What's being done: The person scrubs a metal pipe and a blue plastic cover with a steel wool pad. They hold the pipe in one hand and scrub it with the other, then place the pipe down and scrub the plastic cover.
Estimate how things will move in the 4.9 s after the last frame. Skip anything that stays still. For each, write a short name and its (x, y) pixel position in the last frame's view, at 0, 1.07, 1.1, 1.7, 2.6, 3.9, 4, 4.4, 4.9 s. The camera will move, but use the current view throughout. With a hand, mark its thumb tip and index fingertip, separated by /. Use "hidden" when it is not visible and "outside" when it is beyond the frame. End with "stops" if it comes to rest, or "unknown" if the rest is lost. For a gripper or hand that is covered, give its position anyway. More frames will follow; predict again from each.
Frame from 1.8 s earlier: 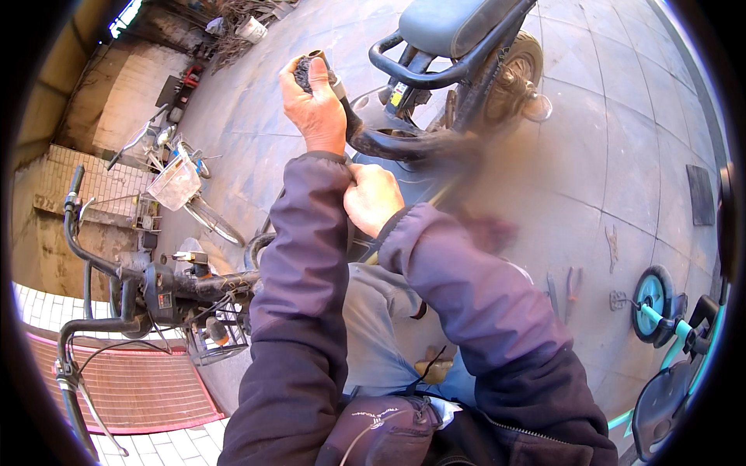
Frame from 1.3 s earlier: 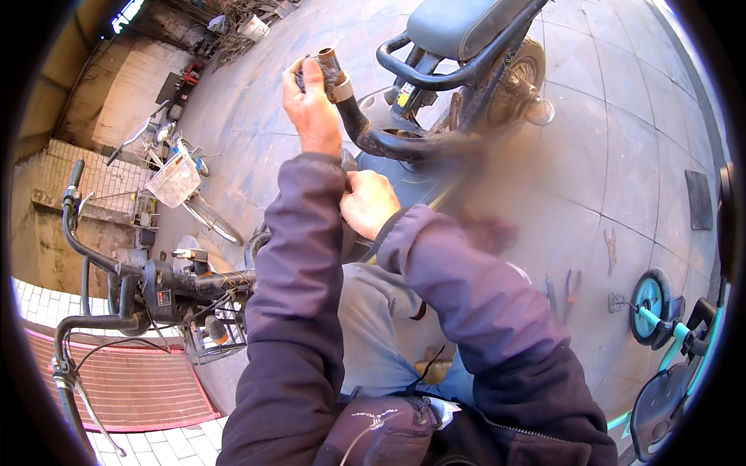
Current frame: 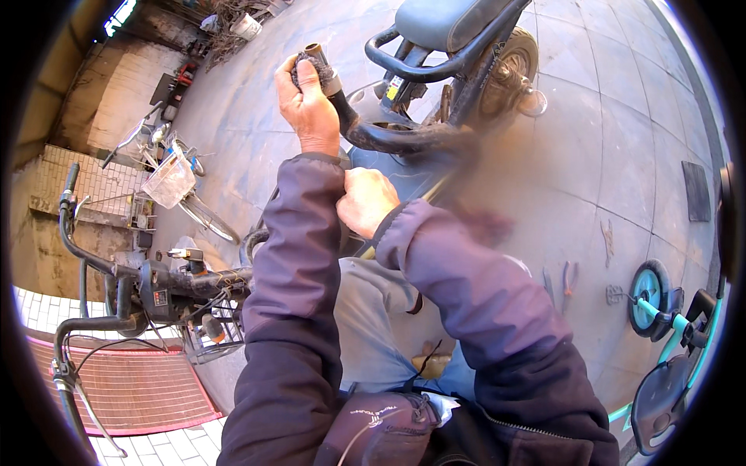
steel wool pad: (303, 70) (297, 70) (295, 69) (300, 67) (296, 64) (317, 75) (313, 74) (309, 77) (304, 76)
left hand: (303, 59)/(307, 58) (305, 59)/(300, 57) (302, 58)/(299, 57) (308, 58)/(305, 58) (281, 51)/(284, 50) (329, 81)/(318, 63) (322, 81)/(312, 65) (319, 81)/(315, 65) (313, 77)/(298, 65)
right hand: (346, 195)/(346, 192) (353, 186)/(350, 180) (351, 185)/(350, 180) (351, 184)/(351, 182) (350, 180)/(355, 176) (352, 182)/(356, 179) (355, 180)/(359, 178) (350, 182)/(355, 180) (339, 188)/(351, 189)

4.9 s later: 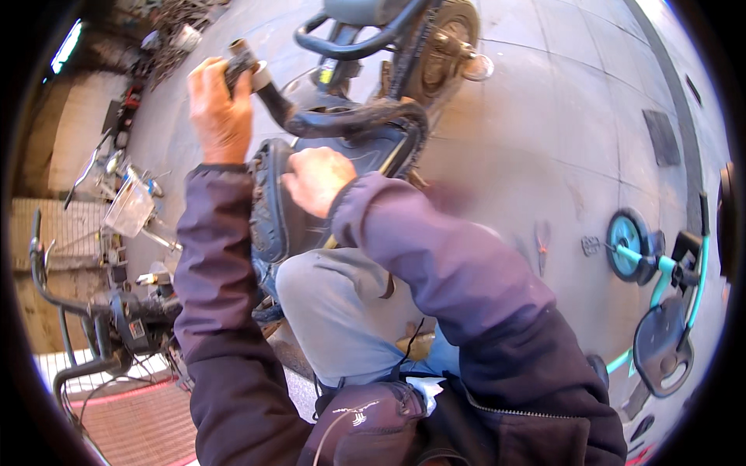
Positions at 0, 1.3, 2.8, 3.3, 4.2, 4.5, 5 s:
steel wool pad: (237, 72) (230, 59) (225, 57) (226, 59) (249, 60) (202, 100) (301, 100)
left hand: (246, 71)/(229, 61) (253, 52)/(241, 55) (247, 51)/(233, 46) (249, 61)/(250, 53) (270, 65)/(267, 52) (207, 80)/(212, 77) (274, 109)/(294, 90)
right hand: (288, 179)/(301, 179) (290, 178)/(301, 177) (284, 181)/(287, 180) (285, 185)/(291, 186) (302, 181)/(310, 178) (310, 160)/(317, 159) (308, 102)/(308, 90)

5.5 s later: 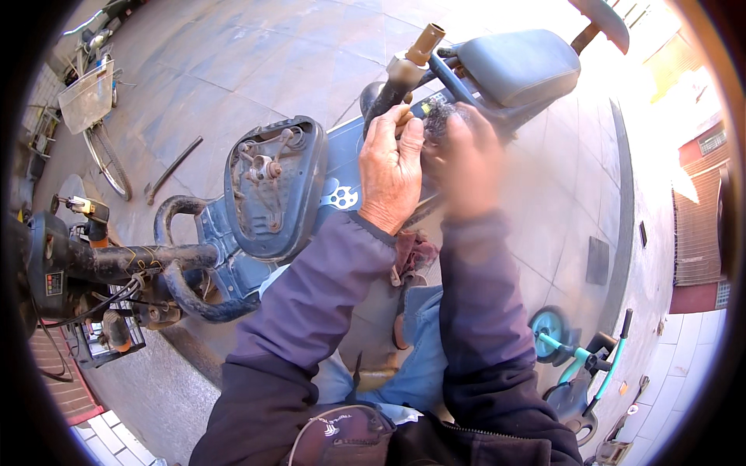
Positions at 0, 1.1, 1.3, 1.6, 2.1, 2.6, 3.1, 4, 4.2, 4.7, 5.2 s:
steel wool pad: (439, 121) (445, 62) (446, 65) (449, 66) (444, 68) (443, 68) (442, 72) (442, 70) (444, 68) stops
left hand: (420, 123)/(408, 109) (402, 113)/(383, 86) (401, 113)/(383, 84) (404, 117)/(384, 86) (404, 116)/(383, 86) (409, 123)/(382, 87) (404, 119)/(381, 82) (406, 122)/(381, 84) stops
right hand: (450, 119)/(455, 106) (436, 60)/(444, 41) (439, 70)/(450, 49) (443, 65)/(448, 47) (439, 65)/(437, 47) (438, 65)/(438, 48) (436, 70)/(440, 56) (432, 65)/(450, 54) (425, 61)/(447, 51) (416, 55)/(434, 48) (421, 60)/(430, 44)

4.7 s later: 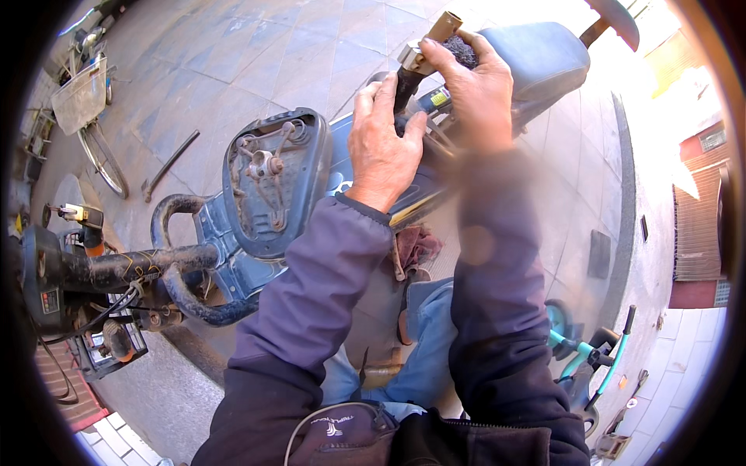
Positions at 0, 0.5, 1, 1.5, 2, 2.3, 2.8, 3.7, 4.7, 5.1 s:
steel wool pad: (458, 54) (459, 55) (454, 49) (476, 50) (461, 52) (462, 55) (459, 54) (448, 51) (461, 55) (451, 53)
right hand: (428, 44)/(446, 38) (434, 50)/(442, 33) (420, 41)/(444, 36) (491, 34)/(481, 27) (460, 56)/(459, 32) (450, 59)/(454, 37) (440, 55)/(454, 40) (425, 48)/(454, 46) (438, 54)/(450, 39) (427, 52)/(447, 42)

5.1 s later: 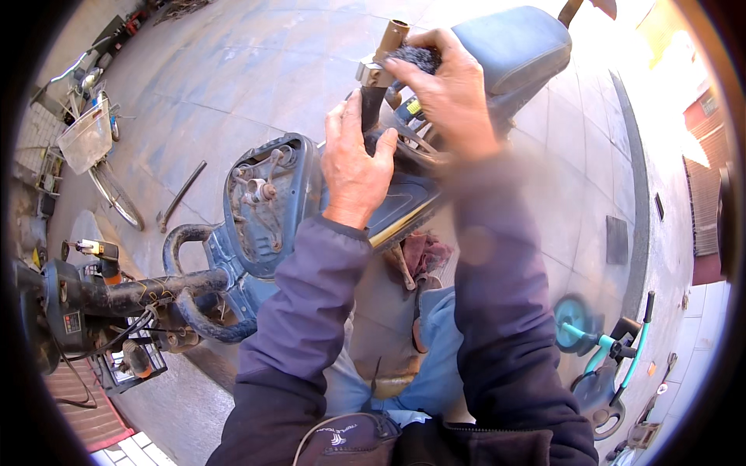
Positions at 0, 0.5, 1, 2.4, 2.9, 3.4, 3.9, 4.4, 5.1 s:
steel wool pad: (414, 61) (404, 58) (407, 59) (341, 39) (394, 115) (428, 181) (413, 198) (411, 205) (456, 188)
detached scooter saddle with blue plastic underside: (270, 204) (270, 204) (270, 204) (270, 204) (270, 204) (270, 204) (275, 217) (272, 229) (349, 274)
left hand: (392, 135)/(356, 93) (391, 135)/(352, 94) (394, 134)/(353, 91) (401, 131)/(367, 93) (383, 126)/(355, 101) (239, 203)/(222, 202) (233, 228)/(228, 223) (215, 231)/(201, 207) (242, 250)/(239, 201)
right hand: (389, 64)/(409, 50) (378, 61)/(404, 47) (384, 60)/(412, 49) (333, 48)/(357, 35) (394, 98)/(403, 86) (427, 190)/(432, 171) (409, 211)/(414, 183) (406, 215)/(411, 190) (452, 189)/(452, 168)

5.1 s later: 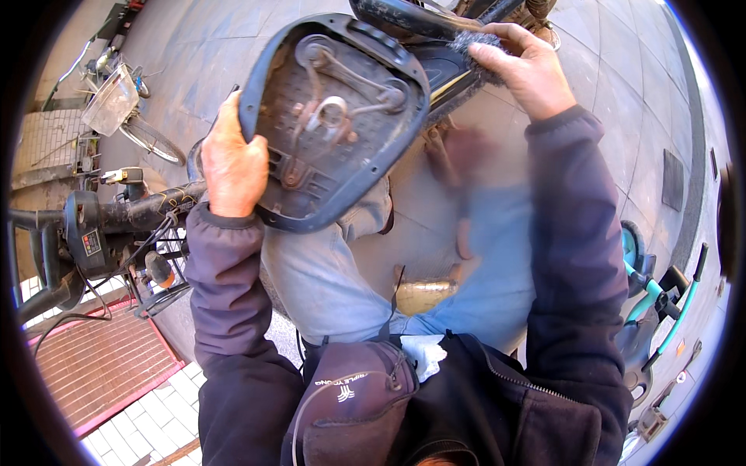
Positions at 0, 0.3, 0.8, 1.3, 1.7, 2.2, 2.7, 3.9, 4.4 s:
steel wool pad: (480, 51) (510, 70) (479, 75) (438, 60) (451, 70) (414, 79) (411, 69) (419, 69) (454, 33)
detached scooter saddle with blue plastic underside: (331, 121) (371, 119) (372, 118) (369, 117) (372, 112) (369, 123) (367, 117) stops
left hand: (248, 136)/(240, 89) (295, 124)/(290, 80) (308, 127)/(298, 90) (307, 123)/(300, 90) (309, 123)/(302, 89) (321, 127)/(315, 98) (327, 124)/(321, 97) stops
right hand: (474, 49)/(474, 33) (506, 73)/(508, 52) (477, 78)/(486, 63) (428, 64)/(446, 42) (445, 79)/(455, 50) (432, 92)/(403, 66) (426, 86)/(405, 70) (437, 84)/(416, 68) (464, 40)/(466, 14)

